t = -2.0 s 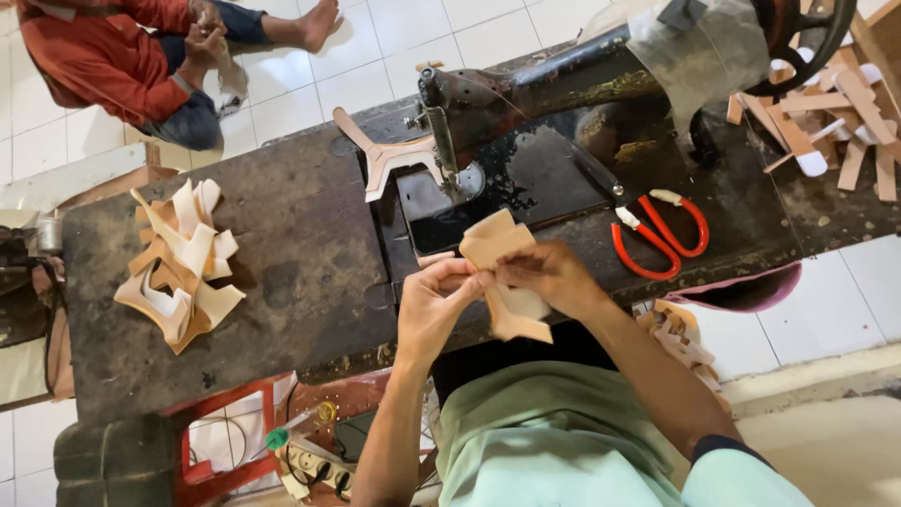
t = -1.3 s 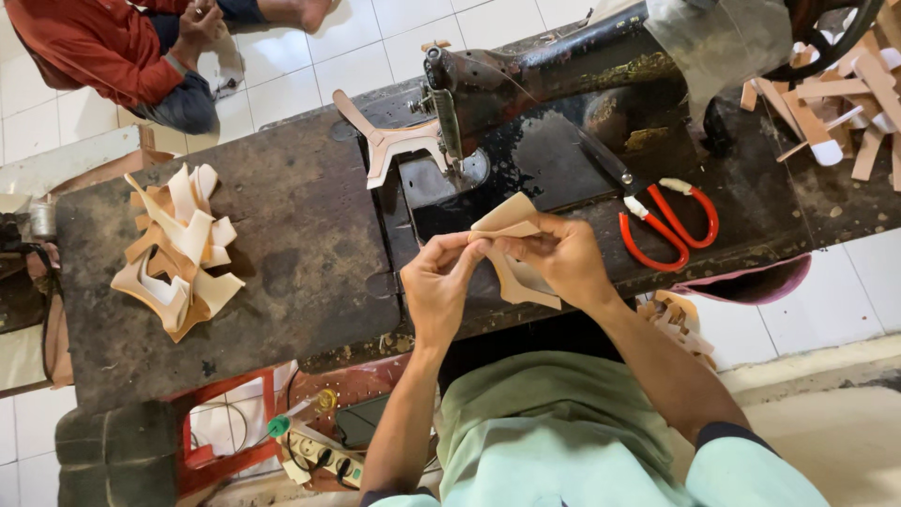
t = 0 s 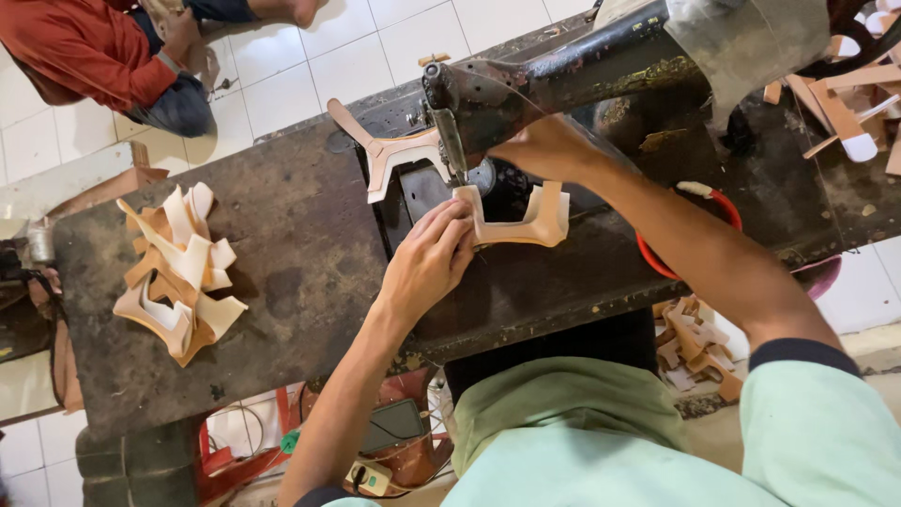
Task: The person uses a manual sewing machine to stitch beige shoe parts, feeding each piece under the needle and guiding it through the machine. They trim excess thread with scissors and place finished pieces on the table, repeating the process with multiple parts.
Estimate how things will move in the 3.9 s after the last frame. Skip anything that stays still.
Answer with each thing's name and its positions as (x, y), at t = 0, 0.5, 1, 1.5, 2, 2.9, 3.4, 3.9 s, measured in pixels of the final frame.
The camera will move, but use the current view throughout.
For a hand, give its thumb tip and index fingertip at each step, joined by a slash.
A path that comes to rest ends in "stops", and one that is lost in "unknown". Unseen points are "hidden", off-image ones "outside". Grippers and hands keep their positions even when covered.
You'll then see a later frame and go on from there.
beige shoe upper with attached strap: (394, 148) (394, 148) (394, 148) (394, 148) (395, 61) (464, 354) (498, 384) (549, 320)
beige U-shaped shoe upper: (512, 230) (512, 216) (509, 207) (506, 198) (502, 192) stops
red-handled scissors: (679, 214) (679, 214) (679, 214) (654, 199) (555, 181) (622, 185) stops
left hand: (470, 236)/(470, 222) (467, 224)/(463, 208) (459, 220)/(456, 203) (455, 202)/(444, 191) (441, 116)/(431, 87) (490, 336)/(501, 348) (518, 362)/(523, 360) (486, 319)/(441, 278)
right hand: (492, 154)/(508, 153) (486, 127)/(473, 94) (581, 198)/(591, 147) (650, 229)/(660, 173) (532, 219)/(562, 169) (548, 321)/(536, 261) (565, 341)/(574, 288) (564, 308)/(555, 286)

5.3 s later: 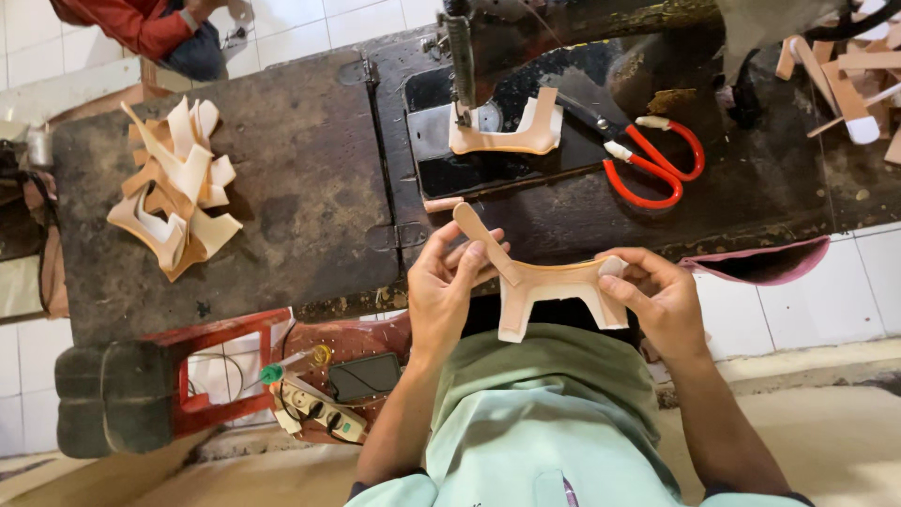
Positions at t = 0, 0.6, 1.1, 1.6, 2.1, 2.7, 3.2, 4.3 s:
beige shoe upper with attached strap: (549, 280) (555, 277) (595, 240) (595, 240) outside outside (502, 189) hidden
left hand: (476, 247)/(473, 218) (485, 255)/(479, 226) (521, 301)/(520, 297) (511, 279)/(505, 265) (504, 203)/(505, 186) (507, 206)/(509, 194) (474, 190)/(466, 170) (413, 49)/(429, 53)
right hand: (607, 281)/(602, 260) (612, 275)/(612, 252) (672, 255)/(695, 254) (679, 266)/(696, 264) outside outside (565, 218)/(567, 199) (560, 177)/(569, 157)

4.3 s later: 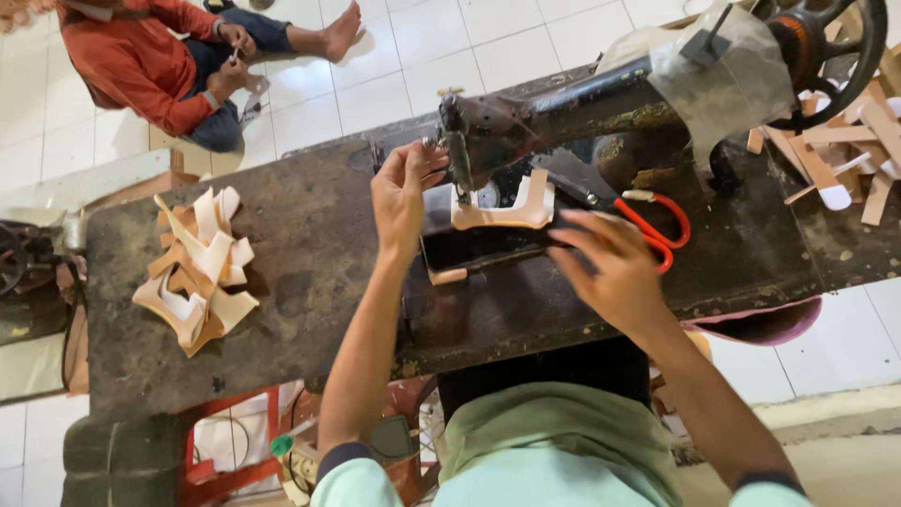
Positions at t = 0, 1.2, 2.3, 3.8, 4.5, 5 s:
beige U-shaped shoe upper: (504, 214) (513, 201) (520, 194) (496, 236) (486, 234) (481, 232)
left hand: (416, 144)/(431, 144) (476, 228)/(481, 198) (502, 206)/(500, 194) (484, 246)/(484, 226) (470, 257)/(475, 226) (476, 265)/(483, 235)
right hand: (555, 252)/(562, 234) (523, 222)/(529, 192) (509, 215)/(507, 198) (500, 181)/(500, 186) (514, 247)/(504, 238) (516, 253)/(506, 245)

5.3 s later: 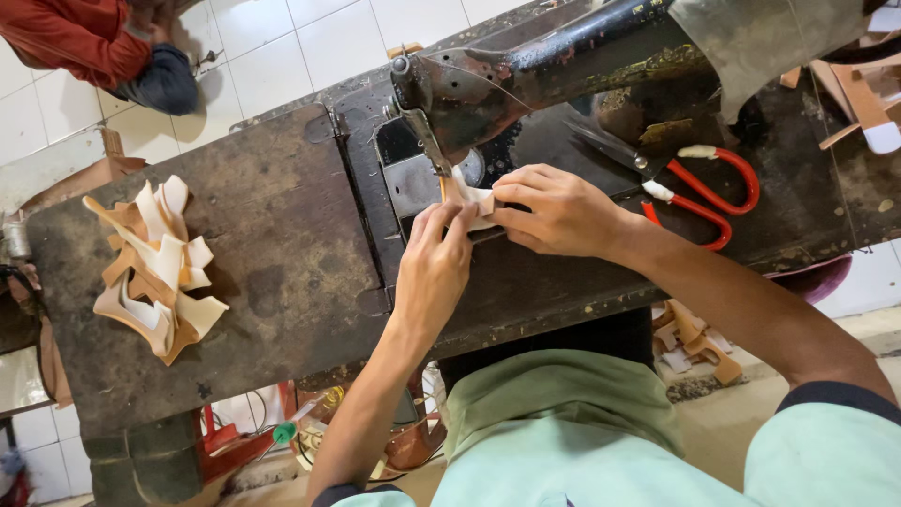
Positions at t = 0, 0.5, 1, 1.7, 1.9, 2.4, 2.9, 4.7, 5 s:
beige U-shaped shoe upper: (466, 201) (467, 193) (466, 184) (453, 183) (455, 177) (453, 174) (433, 195) (383, 155) (379, 160)
left hand: (465, 241)/(471, 206) (454, 229)/(471, 192) (442, 220)/(457, 190) (448, 197)/(430, 168) (445, 196)/(429, 159) (438, 183)/(430, 155) (461, 215)/(449, 209) (355, 157)/(340, 141) (355, 156)/(330, 136)
right hand: (508, 228)/(498, 217) (510, 218)/(499, 203) (504, 215)/(487, 199) (476, 167)/(474, 162) (481, 127)/(478, 130) (477, 140)/(462, 126) (480, 147)/(463, 139) unknown

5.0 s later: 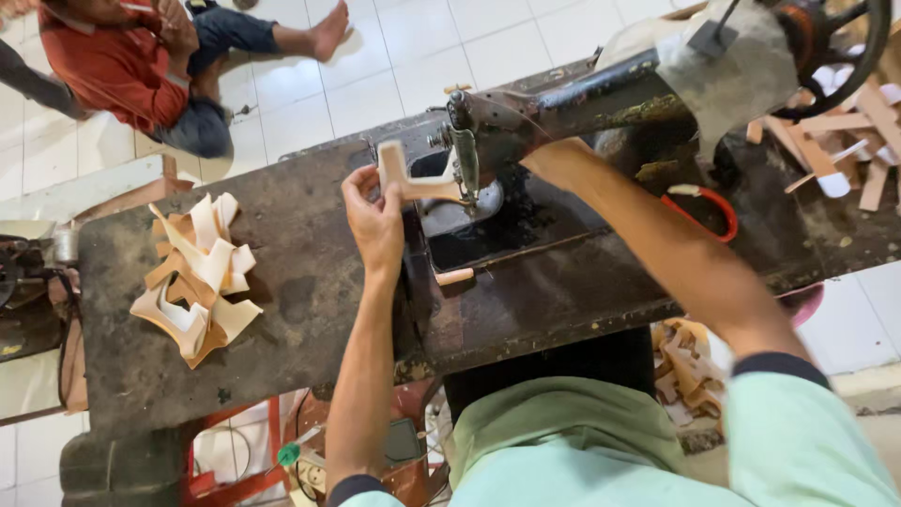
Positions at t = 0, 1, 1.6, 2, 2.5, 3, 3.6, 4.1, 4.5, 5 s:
beige U-shaped shoe upper: (415, 184) (434, 223) stops
tan strap with velcro tip: hidden hidden hidden hidden hidden hidden hidden hidden outside (883, 191)
tan strap with velcro tip: hidden hidden (863, 119) (804, 131) (792, 132) (792, 132) (792, 132) (792, 132) hidden hidden
tan strap with velcro tip: hidden hidden hidden hidden outside outside (878, 55) (839, 96) stops
left hand: (392, 183)/(371, 166) (420, 145)/(424, 139) (449, 228)/(433, 211) (459, 257)/(451, 240) (460, 259)/(454, 246) (475, 255)/(472, 244) (479, 259)/(476, 246) (474, 260)/(473, 248) (476, 260)/(474, 248) (482, 262)/(480, 250)
right hand: (486, 116)/(470, 108) (524, 283)/(527, 236) outside (887, 82)/(872, 83) (833, 77)/(853, 84) outside (878, 28)/(868, 29) (836, 145)/(847, 126) (862, 76)/(854, 74) (850, 178)/(866, 167)

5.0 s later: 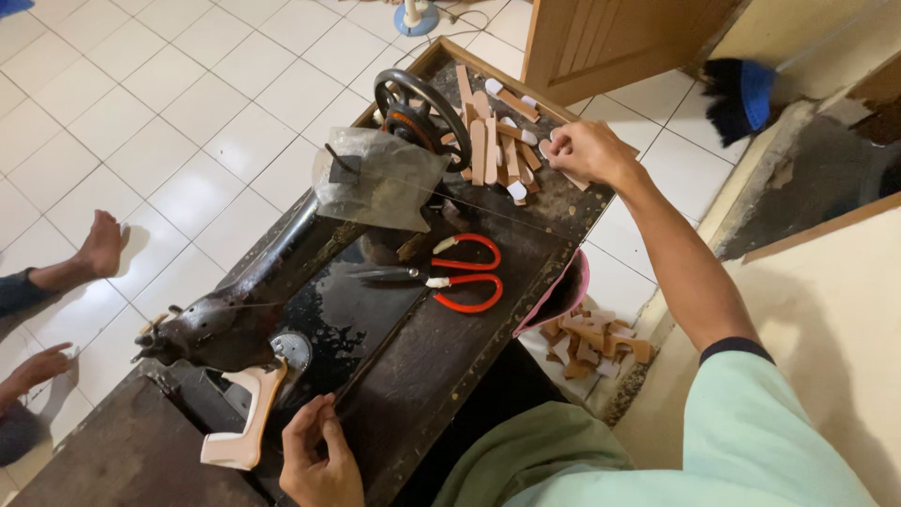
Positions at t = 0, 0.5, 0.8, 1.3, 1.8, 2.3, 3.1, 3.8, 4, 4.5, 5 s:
beige U-shaped shoe upper: (251, 421) (251, 421) (251, 421) (251, 421) (251, 421) (251, 421) (251, 421) (251, 421) (251, 421) (251, 421) (257, 390)
red-handled scissors: (434, 275) (434, 275) (434, 275) (440, 297) (450, 404) (453, 343) (395, 316) stops
tan strap with velcro tip: (566, 168) (543, 215) (464, 370) (307, 427) (310, 453) (346, 461) (371, 422) (402, 441) (377, 446) (363, 415) (336, 364)
small white velcro tab: hidden hidden hidden hidden (366, 413) (346, 401) (365, 378) (378, 369) (408, 321) hidden hidden
left hand: (327, 413)/(318, 403) (361, 401)/(353, 391) (420, 390)/(397, 368) (361, 406)/(350, 393) (367, 428)/(346, 413) (363, 428)/(348, 417) (372, 398)/(373, 389) (394, 412)/(392, 407) (377, 421)/(370, 422) (357, 409)/(351, 399) (288, 401)/(271, 380)
right hand: (549, 163)/(554, 150) (539, 209)/(539, 186) (471, 361)/(468, 326) (449, 320)/(437, 269) (446, 446)/(436, 386) (449, 365)/(452, 324) (385, 393)/(375, 379) (398, 358)/(389, 347) (420, 306)/(423, 307) outside/(446, 489) (348, 358)/(342, 352)

